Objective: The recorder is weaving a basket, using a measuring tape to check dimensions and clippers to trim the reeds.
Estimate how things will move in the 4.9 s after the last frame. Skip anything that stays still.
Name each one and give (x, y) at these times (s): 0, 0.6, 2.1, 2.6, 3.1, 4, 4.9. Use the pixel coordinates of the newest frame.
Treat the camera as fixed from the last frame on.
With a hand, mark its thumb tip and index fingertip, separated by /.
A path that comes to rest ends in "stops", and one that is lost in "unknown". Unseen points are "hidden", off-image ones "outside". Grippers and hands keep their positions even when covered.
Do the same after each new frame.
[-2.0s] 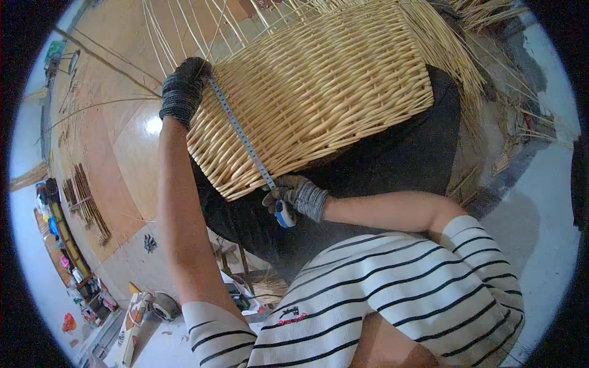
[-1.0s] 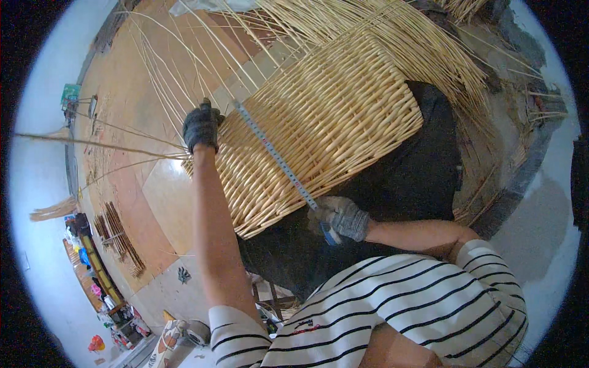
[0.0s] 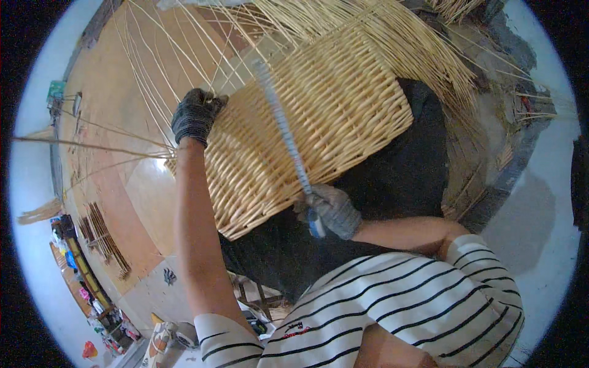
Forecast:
woven wicker basket: (294, 129) (295, 122) (305, 120) (301, 116) (302, 121) (312, 118) (305, 117)
blue and white tape measure: (316, 225) (340, 204) (334, 218) (366, 201) (376, 190) (357, 205) (381, 195)
left hand: (224, 100)/(207, 99) (243, 76)/(223, 82) (242, 77)/(241, 73) (276, 52)/(266, 45) (273, 50)/(272, 55) (271, 55)/(262, 47) (272, 34)/(253, 45)
right hand: (306, 199)/(302, 204) (334, 179)/(331, 182) (316, 196)/(312, 198) (355, 167)/(353, 168) (366, 157)/(361, 164) (347, 176)/(340, 179) (379, 171)/(373, 170)

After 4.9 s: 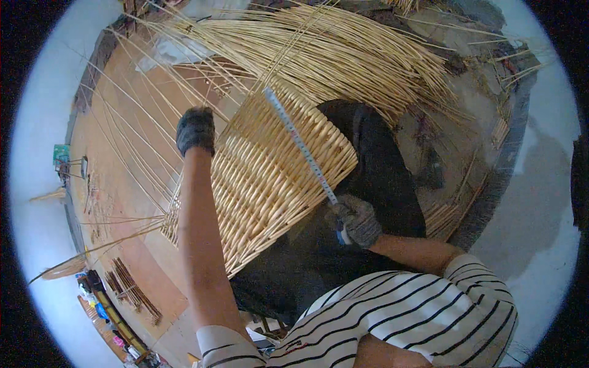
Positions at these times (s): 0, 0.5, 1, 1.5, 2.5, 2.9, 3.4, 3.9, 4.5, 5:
woven wicker basket: (265, 175) (265, 170) (275, 172) (265, 171) (264, 144) (271, 144) (278, 136) (255, 144) (217, 180) (210, 185)
blue and white tape measure: (343, 235) (361, 231) (345, 233) (356, 210) (368, 151) (324, 214) (318, 224) (313, 215) (222, 173) (206, 182)
left hand: (214, 109)/(204, 123) (240, 97)/(232, 94) (232, 105)/(237, 102) (242, 111)/(237, 106) (174, 176)/(179, 169) (206, 147)/(197, 135) (209, 145)/(203, 132) (210, 175)/(195, 167) (215, 168)/(197, 175) (213, 169)/(196, 169)
right hand: (337, 212)/(332, 212) (347, 200)/(343, 204) (333, 205)/(327, 206) (359, 178)/(353, 185) (360, 127)/(358, 125) (304, 198)/(303, 201) (297, 208)/(290, 207) (297, 205)/(295, 207) (205, 158)/(197, 154) (195, 174)/(190, 167)

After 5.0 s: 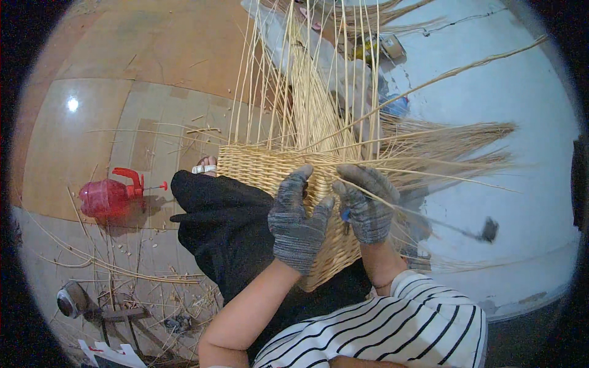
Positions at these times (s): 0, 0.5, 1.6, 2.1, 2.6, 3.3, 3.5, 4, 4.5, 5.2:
woven wicker basket: (308, 207) (334, 210) (350, 213) (340, 209) (346, 223) (337, 220) (344, 216) (341, 221) (354, 226) (339, 225)
blue and white tape measure: (346, 213) (360, 210) (388, 209) (373, 220) (366, 276) (362, 298) (350, 275) (312, 313) (328, 304) (354, 296)
left hand: (327, 199)/(305, 172) (334, 201)/(332, 175) (344, 202)/(344, 178) (342, 201)/(323, 170) (333, 192)/(316, 165) (339, 151)/(332, 146) (348, 153)/(340, 143) (339, 167)/(341, 160) (358, 174)/(362, 166) (363, 155)/(364, 149)
right hand: (339, 190)/(342, 178) (374, 178)/(370, 177) (388, 178)/(375, 166) (365, 183)/(366, 167) (374, 250)/(358, 252) (363, 269)/(344, 269) (355, 225)/(333, 255) (312, 286)/(302, 284) (330, 279)/(320, 284) (357, 272)/(346, 277)

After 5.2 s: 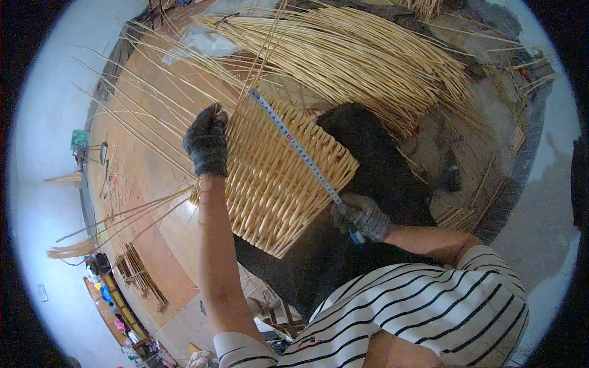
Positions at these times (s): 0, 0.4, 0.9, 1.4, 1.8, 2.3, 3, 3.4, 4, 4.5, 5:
woven wicker basket: (281, 175) (284, 173) (284, 173) (275, 169) (269, 167) (271, 157) (266, 146) (264, 155) (272, 160) (286, 163) (286, 153)
blue and white tape measure: (356, 235) (358, 239) (358, 241) (376, 217) (388, 191) (304, 106) (305, 106) (304, 112) (313, 112) (316, 97) (424, 180)
left hand: (224, 116)/(220, 109) (222, 129)/(224, 115) (223, 131)/(221, 113) (222, 103)/(221, 90) (242, 96)/(244, 98) (248, 110)/(242, 96) (249, 113)/(246, 100) (242, 115)/(248, 94) (245, 116)/(241, 103) (250, 116)/(247, 117) (233, 110)/(226, 116)
right hand: (340, 206)/(336, 215) (336, 214)/(333, 220) (336, 214)/(329, 214) (366, 185)/(362, 184) (380, 152)/(375, 155) (283, 75)/(276, 74) (275, 93)/(265, 85) (273, 101)/(261, 91) (279, 98)/(267, 91) (291, 70)/(283, 71) (422, 159)/(421, 160)

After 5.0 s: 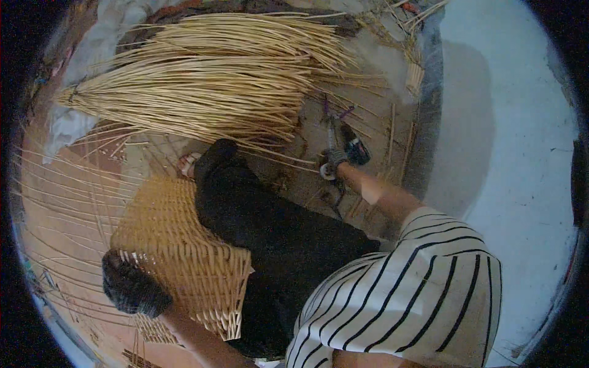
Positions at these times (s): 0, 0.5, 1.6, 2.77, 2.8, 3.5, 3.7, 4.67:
woven wicker basket: (184, 258) (184, 276) (178, 277) (185, 282) (185, 283) (184, 280) (178, 278) (135, 237)
blue and white tape measure: (328, 171) (321, 185) (327, 186) hidden hidden hidden hidden (211, 23)
left hand: (117, 255)/(116, 257) (126, 275)/(117, 269) (118, 260)/(114, 261) (117, 253)/(115, 253) (116, 250)/(114, 249) (141, 220)/(108, 226) (132, 222)/(107, 231) (136, 349)/(131, 344)
right hand: (317, 152)/(316, 153) (303, 171)/(303, 177) (318, 165)/(316, 169) (314, 167)/(310, 164) (306, 166)/(302, 163) (320, 170)/(321, 167) (343, 157)/(342, 156) (191, 28)/(182, 40)

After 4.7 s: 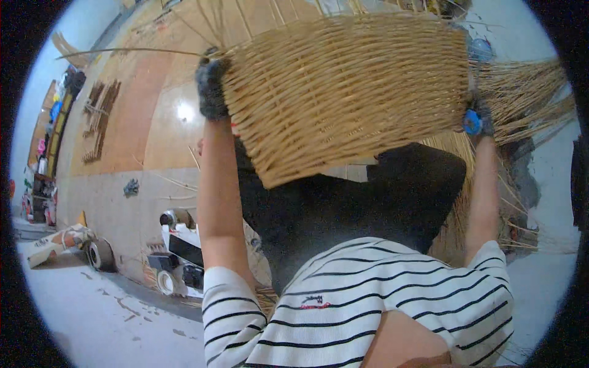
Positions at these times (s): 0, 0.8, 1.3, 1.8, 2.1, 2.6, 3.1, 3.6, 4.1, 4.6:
woven wicker basket: (341, 92) (322, 132) (338, 131) (326, 129) (327, 128) (343, 125) (342, 128) (339, 129) (341, 133) (343, 127)
blue and white tape measure: (472, 122) (417, 183) (265, 137) (256, 217) (253, 219) (309, 212) (303, 216) (271, 217) (281, 212) (320, 205)
left hand: (202, 70)/(204, 67) (235, 94)/(237, 85) (244, 90)/(244, 78) (243, 75)/(247, 70) (241, 76)/(244, 70) (280, 62)/(284, 58) (279, 52)/(282, 56) (277, 74)/(278, 68) (284, 65)/(280, 59) (305, 67)/(291, 62)
right hand: (466, 110)/(456, 106) (427, 158)/(423, 156) (247, 117)/(246, 122) (255, 189)/(251, 190) (251, 189)/(248, 189) (312, 185)/(301, 187) (300, 184)/(290, 190) (274, 187)/(266, 189) (289, 185)/(279, 185) (331, 181)/(322, 181)

